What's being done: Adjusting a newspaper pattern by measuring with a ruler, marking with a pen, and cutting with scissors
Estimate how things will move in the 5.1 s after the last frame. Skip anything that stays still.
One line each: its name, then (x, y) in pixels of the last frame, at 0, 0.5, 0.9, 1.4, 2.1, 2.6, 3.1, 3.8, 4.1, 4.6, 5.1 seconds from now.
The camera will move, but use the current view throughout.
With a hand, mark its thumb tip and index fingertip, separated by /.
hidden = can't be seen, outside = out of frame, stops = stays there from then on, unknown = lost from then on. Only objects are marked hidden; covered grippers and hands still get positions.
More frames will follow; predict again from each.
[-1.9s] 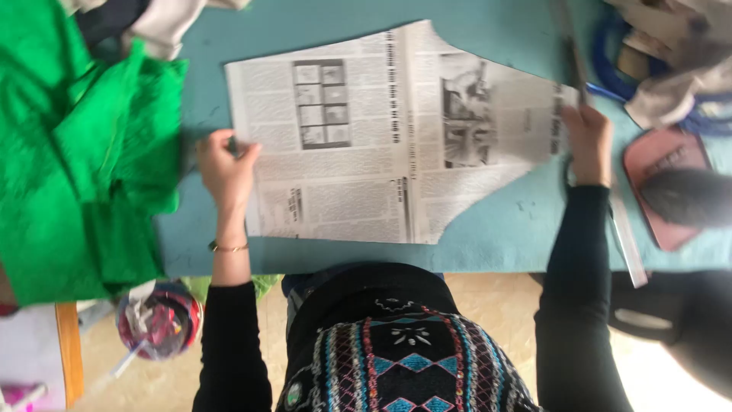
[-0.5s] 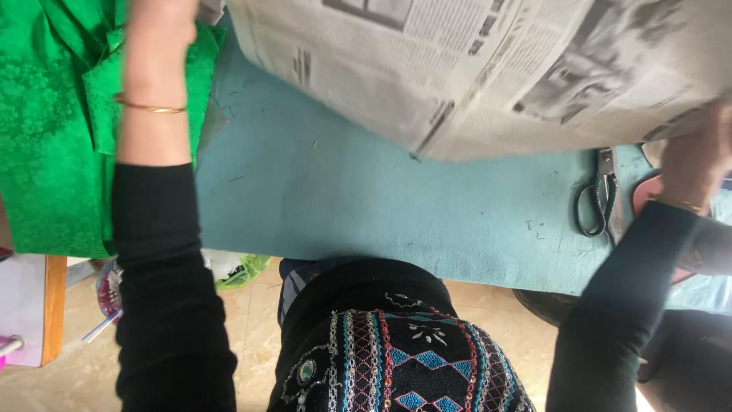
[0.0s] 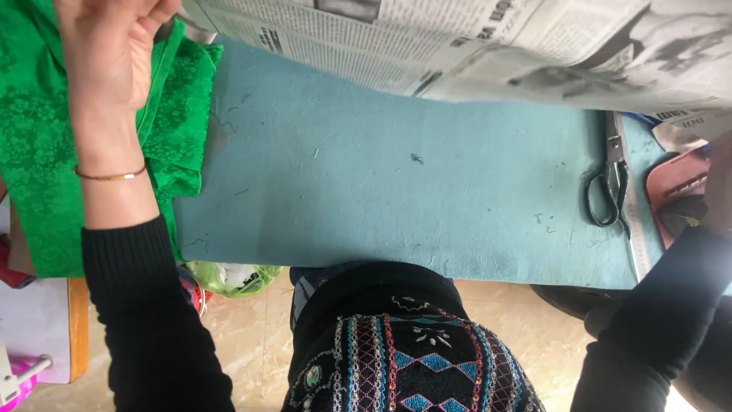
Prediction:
newspaper sleeve pattern: (448, 82) (426, 115) (389, 151) (386, 155) (387, 135) (392, 149) stops

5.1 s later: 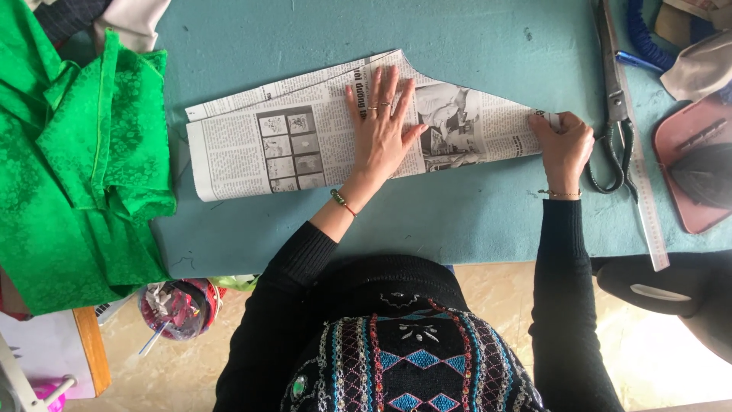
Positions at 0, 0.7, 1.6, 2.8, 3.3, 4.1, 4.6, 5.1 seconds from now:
left hand: (431, 123)/(411, 76) (409, 95)/(400, 59) (404, 91)/(403, 64) (358, 183)/(344, 145) (353, 178)/(329, 140) (385, 157)/(380, 121) (384, 158)/(380, 121) (271, 174)/(249, 141)
right hand: (532, 117)/(549, 138) (534, 118)/(551, 131) (383, 181)/(392, 142) (372, 182)/(377, 144) (371, 182)/(378, 143) (375, 180)/(380, 143) (374, 185)/(381, 141) (372, 187)/(378, 143)

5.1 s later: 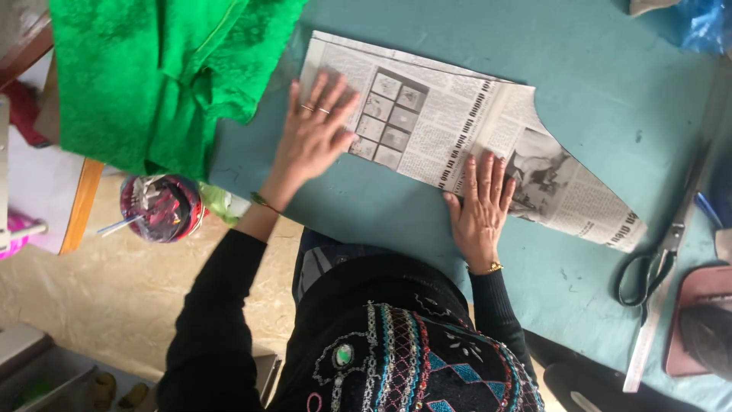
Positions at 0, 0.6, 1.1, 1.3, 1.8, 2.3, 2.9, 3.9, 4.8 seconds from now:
newspaper sleeve pattern: (457, 135) (459, 130) (457, 132) (456, 131) (456, 135) (459, 134) (455, 131) (461, 104) (458, 103)
left hand: (359, 132)/(359, 91) (446, 204)/(466, 173) (451, 210)/(471, 178) (451, 210)/(471, 178) (454, 194)/(463, 170) (432, 172)/(437, 144) (332, 116)/(300, 72) (306, 82)/(312, 84) (479, 179)/(501, 144)
right hand: (443, 193)/(471, 157) (441, 193)/(473, 156) (511, 211)/(548, 179) (568, 227)/(605, 203) (515, 176)/(555, 144) (497, 116)/(531, 73) (495, 104)/(515, 84) (530, 183)/(535, 177) (516, 211)/(523, 195)

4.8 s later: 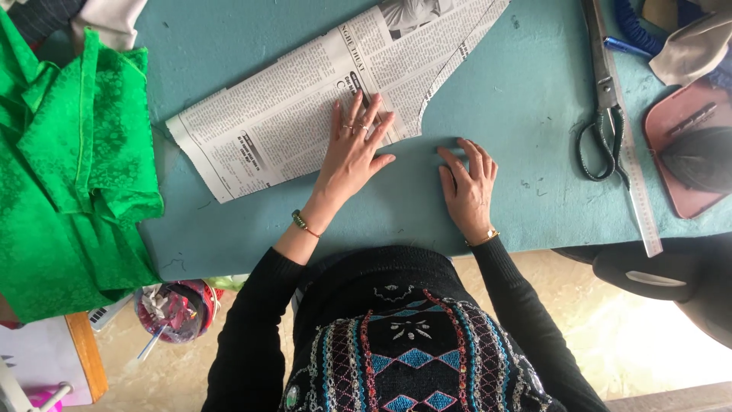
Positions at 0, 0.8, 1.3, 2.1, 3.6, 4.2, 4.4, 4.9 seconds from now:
left hand: (395, 156)/(393, 115) (390, 144)/(397, 124) (397, 147)/(392, 119) (398, 152)/(390, 119) (405, 137)/(402, 136) (402, 138)/(410, 133) stops
right hand: (442, 166)/(440, 150) (393, 179)/(398, 157) (398, 175)/(408, 150) (436, 135)/(434, 124) (384, 174)/(393, 170) (386, 175)/(394, 172) stops

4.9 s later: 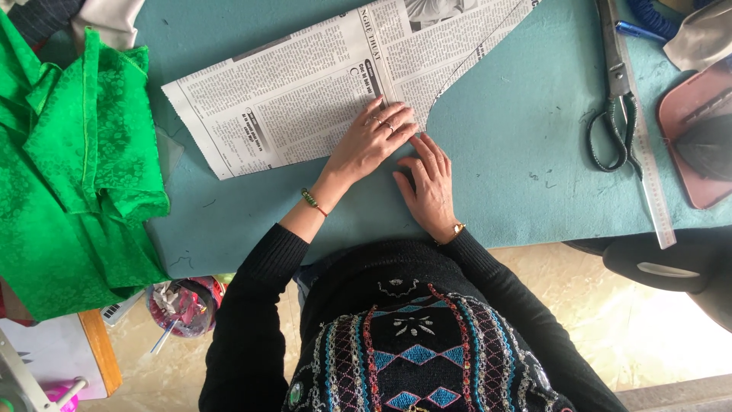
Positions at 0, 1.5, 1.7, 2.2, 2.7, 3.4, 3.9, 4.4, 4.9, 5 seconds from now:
left hand: (403, 135)/(414, 127) (410, 129)/(415, 108) (412, 128)/(415, 107) (410, 137)/(413, 116) (414, 133)/(413, 126) (417, 133)/(412, 130) (411, 95)/(408, 56) (415, 60)/(396, 8) (426, 71)/(398, 4) (426, 71)/(398, 4)
right hand: (393, 172)/(401, 164) (394, 170)/(410, 161) (393, 173)/(407, 164) (395, 173)/(406, 165) (395, 172)/(405, 163) (396, 169)/(408, 158) (397, 164)/(412, 157) (397, 166)/(412, 158) (409, 161)/(423, 155) (421, 159)/(437, 143)

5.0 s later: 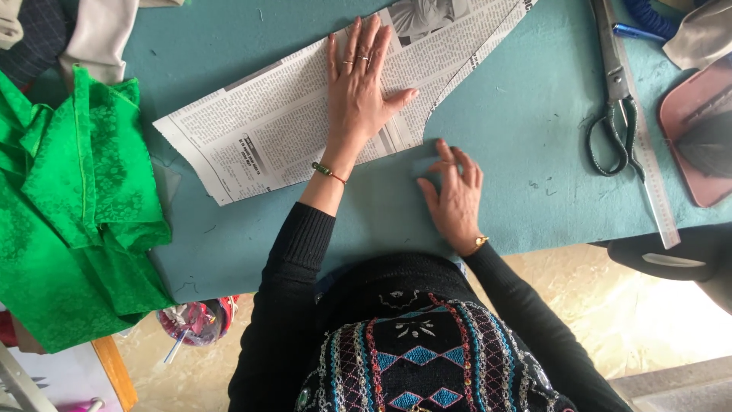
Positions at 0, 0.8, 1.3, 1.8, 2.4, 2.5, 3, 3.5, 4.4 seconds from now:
newspaper sleeve pattern: (336, 103) (348, 98) (346, 102) (342, 106) (339, 106) (338, 103) (334, 107) (341, 106) (353, 100)
left hand: (420, 89)/(387, 25) (425, 91)/(391, 25) (423, 92)/(389, 27) (420, 98)/(382, 30) (356, 80)/(312, 35) (336, 85)/(292, 42) (206, 122)/(151, 91) (192, 117)/(132, 98) (208, 110)/(157, 84)
right hand: (418, 178)/(434, 161) (425, 40)/outside outside (382, 55)/(377, 10) (379, 51)/(370, 12) (379, 50)/(371, 11) (377, 51)/(371, 12) (419, 20)/outside (431, 15)/outside

